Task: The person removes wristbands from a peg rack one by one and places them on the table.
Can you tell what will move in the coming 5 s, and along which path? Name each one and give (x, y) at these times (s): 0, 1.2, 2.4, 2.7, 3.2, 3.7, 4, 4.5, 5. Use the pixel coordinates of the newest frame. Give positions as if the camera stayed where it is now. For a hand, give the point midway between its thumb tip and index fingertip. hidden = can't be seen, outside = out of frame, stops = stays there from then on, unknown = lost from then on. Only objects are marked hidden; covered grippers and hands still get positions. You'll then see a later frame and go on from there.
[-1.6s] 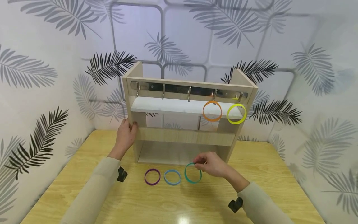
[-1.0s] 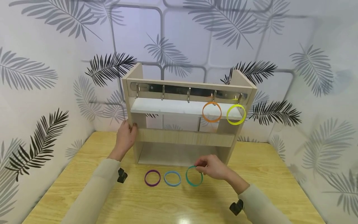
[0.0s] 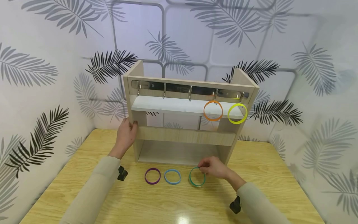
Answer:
right hand: (199, 164) (195, 166) (194, 168) (194, 167) (196, 164) (197, 160) (198, 159) (205, 143) (216, 119)

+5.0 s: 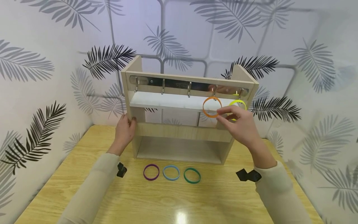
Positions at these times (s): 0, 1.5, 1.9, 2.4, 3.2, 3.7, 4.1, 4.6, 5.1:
orange wristband: (213, 107) (210, 111) (207, 125) (207, 142) (204, 155) (202, 161) (201, 164) (200, 169) (197, 170)
right hand: (215, 115) (215, 105) (211, 119) (210, 135) (206, 147) (204, 152) (203, 154) (200, 158) (198, 158)

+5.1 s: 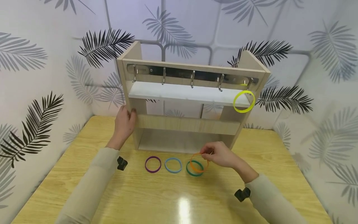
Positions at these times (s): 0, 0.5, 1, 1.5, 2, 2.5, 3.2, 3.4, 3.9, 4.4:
orange wristband: (199, 163) (205, 162) (211, 164) (211, 167) (212, 167) (213, 168) (214, 169) stops
right hand: (200, 152) (206, 150) (210, 152) (211, 155) (213, 156) (215, 157) (216, 158) (217, 158) (216, 158) (220, 153)

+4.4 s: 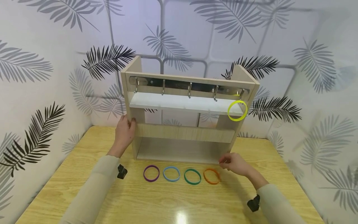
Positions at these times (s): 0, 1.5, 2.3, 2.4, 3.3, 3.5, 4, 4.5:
right hand: (217, 160) (219, 154) (225, 141) (227, 138) (244, 119) (245, 114) (240, 111) (240, 111)

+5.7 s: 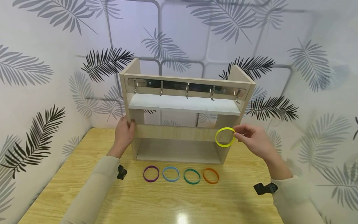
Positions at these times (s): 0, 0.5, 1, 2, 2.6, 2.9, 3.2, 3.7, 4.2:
yellow wristband: (225, 138) (225, 149) (227, 157) (233, 164) (233, 168) stops
right hand: (230, 131) (228, 141) (229, 148) (235, 154) (235, 158) (235, 159) (235, 161) stops

